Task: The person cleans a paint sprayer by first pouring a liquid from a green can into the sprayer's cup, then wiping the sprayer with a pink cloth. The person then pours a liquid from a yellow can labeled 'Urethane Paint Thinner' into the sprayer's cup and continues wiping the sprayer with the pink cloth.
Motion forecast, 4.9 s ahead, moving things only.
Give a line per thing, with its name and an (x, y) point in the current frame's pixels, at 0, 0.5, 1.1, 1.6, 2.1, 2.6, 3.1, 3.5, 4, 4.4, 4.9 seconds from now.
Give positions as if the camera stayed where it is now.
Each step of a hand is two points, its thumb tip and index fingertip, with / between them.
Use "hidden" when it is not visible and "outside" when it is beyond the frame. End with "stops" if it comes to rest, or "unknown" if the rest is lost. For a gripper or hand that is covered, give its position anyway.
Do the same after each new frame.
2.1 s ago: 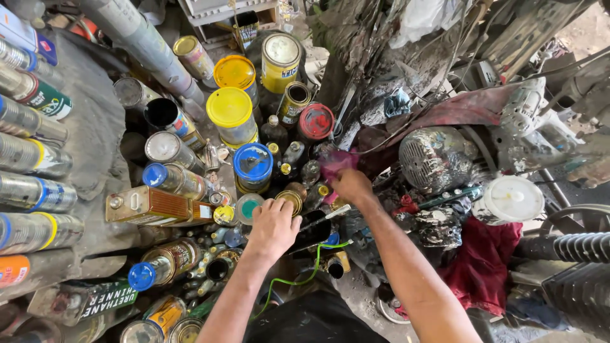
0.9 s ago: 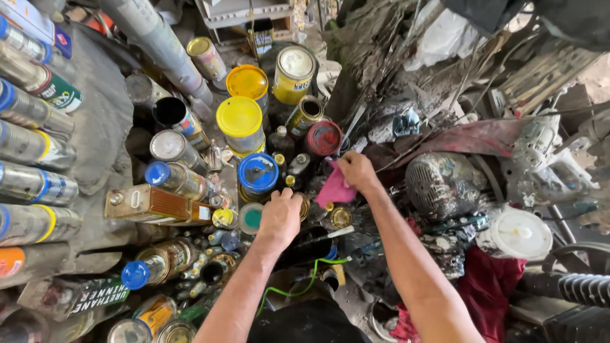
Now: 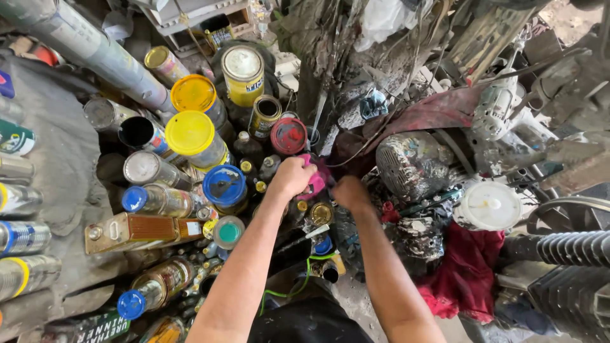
pink mesh cloth: (313, 179) (317, 181) (315, 178) (300, 239) (372, 262) (370, 262) (361, 289) (358, 314) (373, 301) (385, 274) (390, 306)
white round cup lid: (492, 205) (492, 205) (492, 205) (510, 200) (504, 199) (478, 206) (485, 213) (484, 265) (470, 282) stops
left hand: (315, 166)/(309, 177) (320, 169)/(317, 177) (307, 161)/(309, 164) (289, 227)/(298, 224) (378, 278)/(375, 271) (379, 263)/(376, 256) (367, 291)/(362, 287) (356, 313)/(364, 301) (347, 293)/(367, 285) (344, 242)/(347, 243) (401, 305)/(392, 285)
right hand: (335, 184)/(338, 185) (314, 185)/(314, 173) (312, 182)/(323, 167) (468, 192)/(508, 175) (470, 204)/(511, 176) (454, 222)/(468, 182) (476, 236)/(469, 197) (476, 288)/(487, 244) (441, 288)/(412, 248) (439, 258)/(444, 259) (397, 302)/(395, 283)

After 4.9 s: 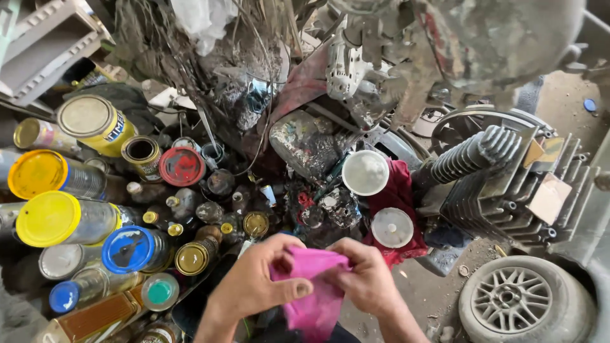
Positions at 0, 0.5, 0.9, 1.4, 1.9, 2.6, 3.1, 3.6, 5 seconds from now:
pink mesh cloth: (313, 286) (310, 257) (309, 249) (318, 249) (372, 190) (372, 195) (399, 204) outside outside
green spray gun with white cup: (353, 176) (353, 176) (353, 176) (353, 176) (353, 176) (337, 186) (319, 232) outside outside
left hand: (309, 284)/(305, 266) (308, 252)/(311, 255) (304, 264)/(307, 263) (308, 264)/(300, 271) (305, 234)/(297, 210) (295, 229)/(296, 225) (305, 270)/(295, 257) outside outside
right hand: (324, 277)/(319, 260) (326, 248)/(320, 240) (318, 253)/(314, 247) (329, 253)/(322, 249) (384, 170)/(389, 169) (393, 178)/(393, 181) (417, 195)/(417, 190) outside outside/(294, 336)

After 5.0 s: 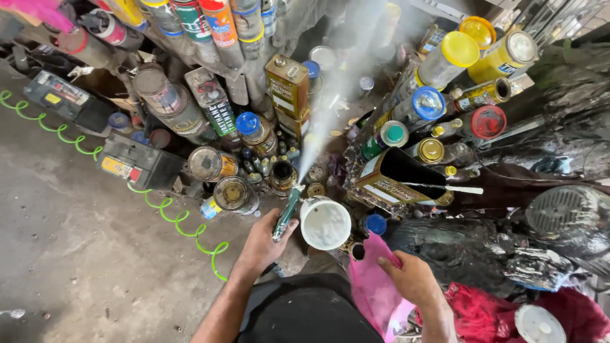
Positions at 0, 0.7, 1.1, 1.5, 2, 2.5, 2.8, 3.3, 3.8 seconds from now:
pink mesh cloth: (379, 286) (602, 301) (603, 307) (570, 312) (572, 309) (580, 302) (593, 292) (480, 168) (421, 172)
green spray gun with white cup: (309, 220) (347, 207) (359, 191) (384, 163) (334, 178) (341, 179) (342, 177) (341, 175) (330, 172)
left hand: (297, 223)/(284, 224) (293, 213)/(287, 201) (295, 207)/(288, 199) (310, 187)/(306, 178) (286, 199)/(277, 188) (285, 192)/(282, 186) (287, 194)/(283, 188) (289, 196)/(282, 185) (281, 188)/(275, 178)
right hand: (379, 261)/(391, 267) (609, 281)/outside outside (578, 296)/(578, 305) (597, 318)/outside (600, 305)/outside outside (458, 198)/(453, 197) (444, 175)/(440, 180)

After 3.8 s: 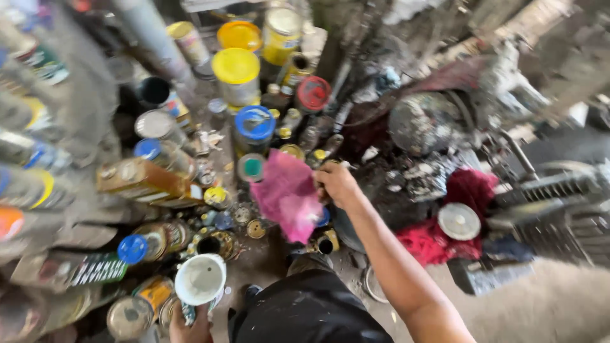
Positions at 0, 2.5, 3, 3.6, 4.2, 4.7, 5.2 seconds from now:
green spray gun with white cup: (197, 285) hidden hidden (258, 324) outside outside outside
red rag: (448, 229) (454, 232) (437, 222) (485, 289) outside outside outside
right hand: (313, 172)/(314, 177) (473, 241)/(465, 246) (429, 247)/(432, 246) (502, 274)/(479, 263) outside outside outside

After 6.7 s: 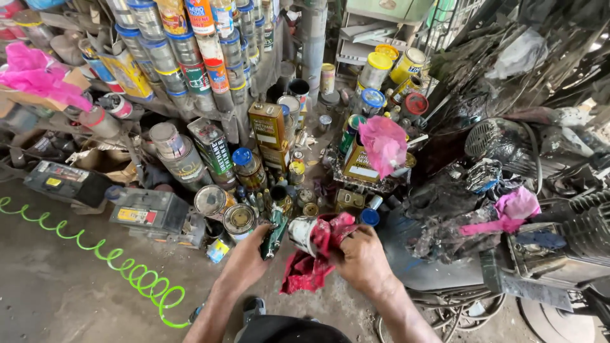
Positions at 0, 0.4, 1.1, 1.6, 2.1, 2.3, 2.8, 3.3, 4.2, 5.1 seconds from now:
green spray gun with white cup: (290, 233) (280, 234) (274, 231) (276, 248) (261, 256) (262, 257) (251, 251) (240, 240) (219, 217) (283, 223)
red rag: (315, 255) (325, 241) (299, 245) (300, 272) (268, 296) (278, 281) (268, 286) (257, 279) (266, 245) (428, 271)
left hand: (271, 254)/(271, 226) (274, 252)/(266, 229) (265, 249)/(257, 227) (244, 263)/(248, 238) (240, 277)/(238, 248) (234, 272)/(236, 245) (221, 264)/(224, 246) (213, 258)/(219, 232) (198, 235)/(196, 210) (281, 239)/(279, 229)
right hand: (326, 253)/(332, 248) (318, 251)/(324, 246) (305, 263)/(308, 233) (289, 296)/(272, 252) (286, 294)/(287, 264) (293, 314)/(290, 279) (266, 294)/(255, 265) (261, 275)/(261, 273) (278, 245)/(294, 248) (460, 259)/(474, 269)

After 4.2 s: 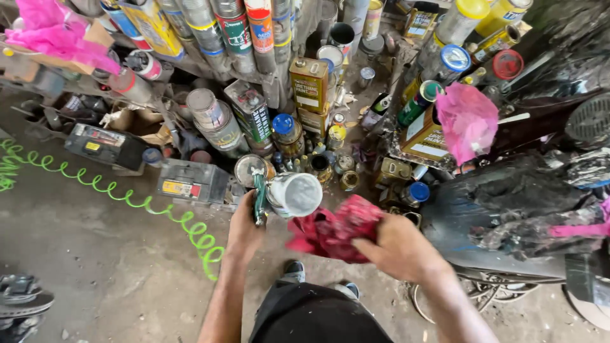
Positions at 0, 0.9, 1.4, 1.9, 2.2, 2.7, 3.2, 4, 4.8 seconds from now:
pink mesh cloth: (467, 122) (467, 122) (467, 122) (467, 122) (467, 122) (483, 127) (433, 129) (435, 123) (412, 139)
green spray gun with white cup: (282, 196) (344, 197) (349, 171) (354, 144) (363, 155) (391, 161) (399, 159) (391, 159) (392, 155)
red rag: (335, 232) (517, 267) (600, 234) outside outside stops
left hand: (261, 216)/(257, 189) (342, 215)/(339, 203) unknown
right hand: (357, 241)/(373, 242) (573, 264)/(589, 276) outside outside (564, 136)/(571, 138) (494, 137)/(489, 138) (465, 161)/(461, 157) (440, 149)/(450, 120) (424, 154)/(429, 132)

